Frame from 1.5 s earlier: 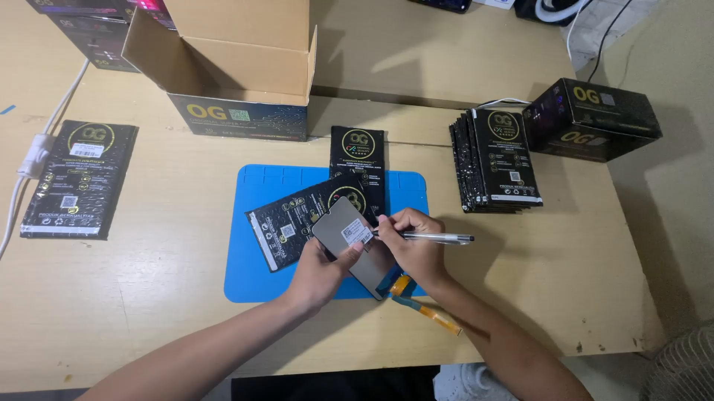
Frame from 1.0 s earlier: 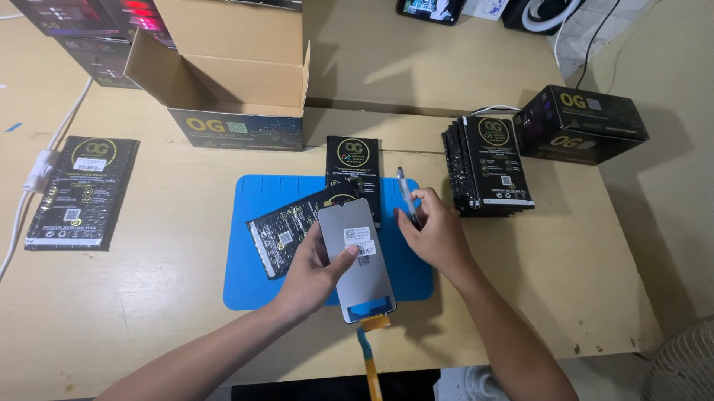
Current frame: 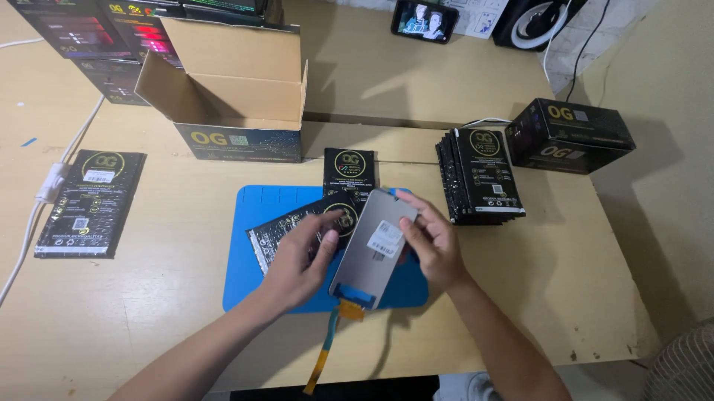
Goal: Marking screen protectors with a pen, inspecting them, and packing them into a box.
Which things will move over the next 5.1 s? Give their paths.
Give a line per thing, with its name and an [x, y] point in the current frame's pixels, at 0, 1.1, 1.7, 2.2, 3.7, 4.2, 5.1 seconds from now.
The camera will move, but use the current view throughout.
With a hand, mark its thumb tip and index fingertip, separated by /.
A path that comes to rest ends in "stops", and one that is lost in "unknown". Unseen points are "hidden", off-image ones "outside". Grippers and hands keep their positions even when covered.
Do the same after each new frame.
phone screen with orange flex cable: [374, 248] [401, 198] hidden hidden hidden hidden hidden
black OG sleeve: [299, 232] [306, 235] [328, 239] [343, 219] [492, 167] stops
black OG sleeve: [349, 176] [349, 176] [349, 176] [349, 176] [344, 193] [340, 202] [335, 235]
left hand: [335, 230]/[342, 213] [350, 260]/[319, 186] [371, 279]/[331, 196] [333, 229]/[328, 211] [343, 242]/[342, 231] [322, 227]/[310, 208] [350, 261]/[349, 205]
right hand: [403, 224]/[395, 194] [440, 202]/[456, 175] [371, 244]/[372, 217] [371, 253]/[370, 218] [364, 232]/[367, 209] [388, 227]/[385, 206] [388, 241]/[378, 238]

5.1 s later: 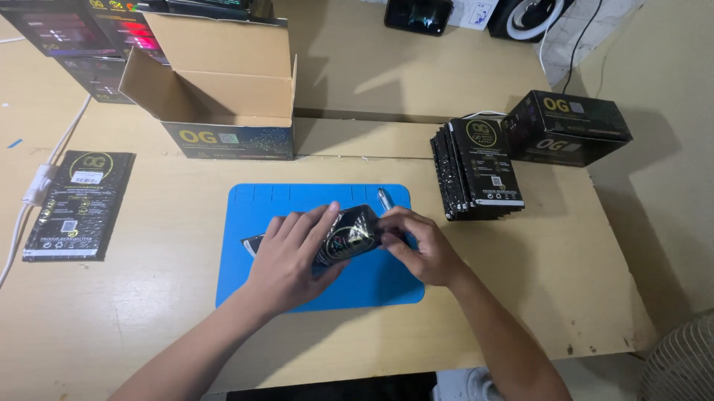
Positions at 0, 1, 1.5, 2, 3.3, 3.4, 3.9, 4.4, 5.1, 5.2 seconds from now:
black OG sleeve: [318, 237] [295, 247] [272, 269] stops
phone screen with orange flex cable: hidden [411, 198] [337, 206] [345, 211] [322, 195] [320, 193] [329, 218] stops
left hand: [343, 260]/[340, 203] [344, 269]/[338, 219] [302, 211]/[308, 193] [319, 236]/[327, 197] [304, 226]/[312, 211] [298, 227]/[309, 202] [291, 256]/[309, 230] [289, 255]/[302, 232] [292, 253]/[306, 224] [292, 252]/[308, 223]
right hand: [381, 239]/[371, 236] [472, 177]/[457, 184] [390, 210]/[384, 214] [400, 214]/[397, 216] [387, 260]/[395, 259] [396, 253]/[398, 250] [403, 244]/[401, 235] [398, 250]/[398, 243] [396, 252]/[396, 247] [397, 254]/[396, 249]

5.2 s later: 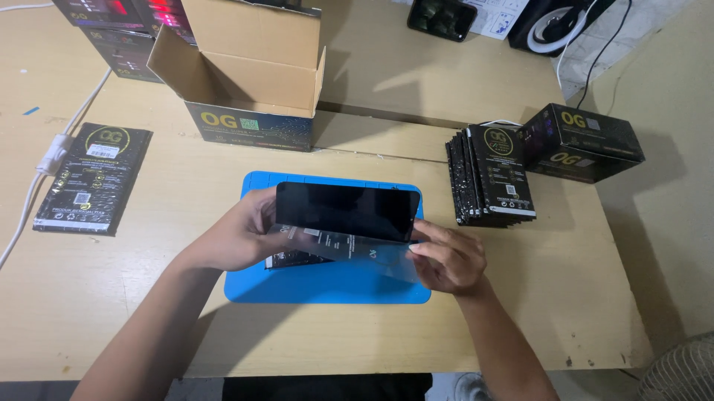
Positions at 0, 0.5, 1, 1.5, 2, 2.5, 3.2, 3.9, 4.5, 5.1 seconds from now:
phone screen with orange flex cable: [347, 212] [346, 212] [344, 210] [343, 211] [348, 220] [358, 237] [360, 239] [355, 238] [363, 237] [345, 221]
left hand: [314, 243]/[333, 215] [310, 238]/[328, 207] [309, 239]/[322, 215] [307, 235]/[324, 189] [324, 227]/[340, 213] [328, 211]/[353, 222] [314, 208]/[319, 224] [321, 202]/[328, 214] [326, 218]/[338, 239] [323, 204]/[332, 209]
right hand: [414, 253]/[413, 249] [409, 258]/[410, 254] [406, 252]/[411, 251] [407, 240]/[412, 242] [415, 228]/[418, 238] [424, 211]/[422, 223] [429, 218]/[428, 232] [422, 228]/[422, 242] [438, 211]/[434, 222] [430, 213]/[431, 222]

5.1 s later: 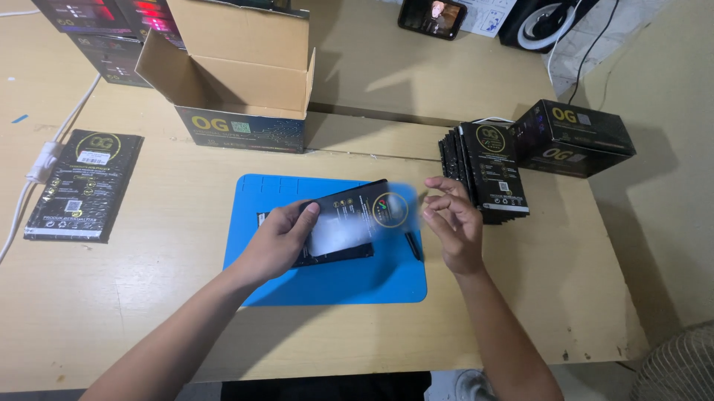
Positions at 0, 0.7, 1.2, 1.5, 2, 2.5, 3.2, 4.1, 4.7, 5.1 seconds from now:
phone screen with orange flex cable: [340, 221] [350, 215] [357, 205] [362, 206] [367, 214] stops
left hand: [318, 204]/[327, 209] [320, 205]/[347, 192] [316, 216]/[341, 197] [316, 211]/[343, 193] [354, 241]/[366, 205] [348, 236]/[356, 212] stops
right hand: [425, 210]/[427, 220] [351, 268]/[343, 234] [377, 240]/[364, 211] [416, 210]/[410, 176] [418, 201]/[422, 191] [367, 268]/[368, 265] [437, 205]/[434, 211] [422, 195]/[418, 192] [425, 198]/[422, 191] [427, 196]/[425, 191]

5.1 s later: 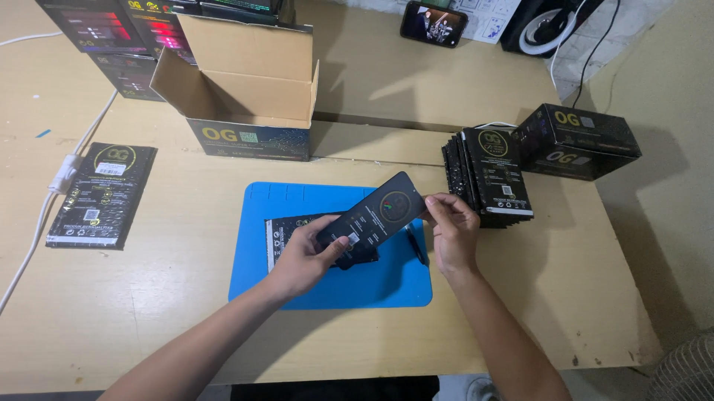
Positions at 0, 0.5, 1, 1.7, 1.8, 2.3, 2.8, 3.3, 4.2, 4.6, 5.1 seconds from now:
phone screen with orange flex cable: [371, 221] [368, 217] [370, 217] [385, 237] [383, 240] [371, 254] [360, 270] [364, 278] [361, 293] stops
left hand: [351, 238]/[360, 221] [349, 236]/[356, 217] [347, 238]/[356, 218] [370, 262]/[373, 247] [367, 256]/[369, 251] [355, 253]/[352, 276] [370, 263]/[370, 240] [344, 230]/[372, 235] [347, 242]/[347, 281] [366, 250]/[348, 281] [327, 221]/[376, 248]
right hand: [431, 200]/[429, 195] [393, 233]/[387, 221] [409, 229]/[400, 203] [398, 231]/[396, 212] [394, 236]/[390, 217] [379, 248]/[372, 234] [367, 260]/[362, 256] [370, 265]/[370, 268] [366, 282]/[361, 280] [363, 278]/[365, 284] [369, 275]/[364, 275]

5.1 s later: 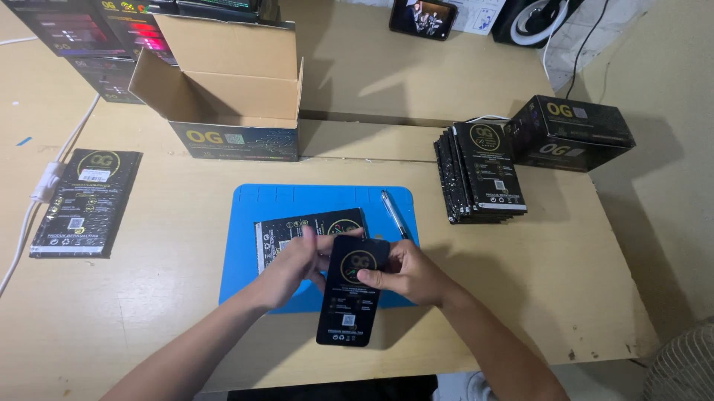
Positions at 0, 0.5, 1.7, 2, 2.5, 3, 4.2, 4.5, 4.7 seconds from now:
phone screen with orange flex cable: [353, 291] [343, 299] [342, 276] [345, 288] [347, 307] [357, 216] stops
left hand: [310, 222]/[364, 248] [353, 259]/[338, 287] [328, 225]/[343, 253] [334, 245]/[344, 263] [329, 274]/[348, 269] [360, 273]/[361, 256] [361, 289]/[355, 306] [361, 291]/[362, 283] [361, 294]/[358, 301]
right hand: [357, 275]/[353, 275] [360, 253]/[370, 281] [376, 240]/[354, 228] [353, 294]/[332, 254] [354, 336]/[345, 323] [355, 257]/[361, 245] [360, 268]/[365, 266] [363, 267]/[369, 266] [365, 263]/[367, 261]

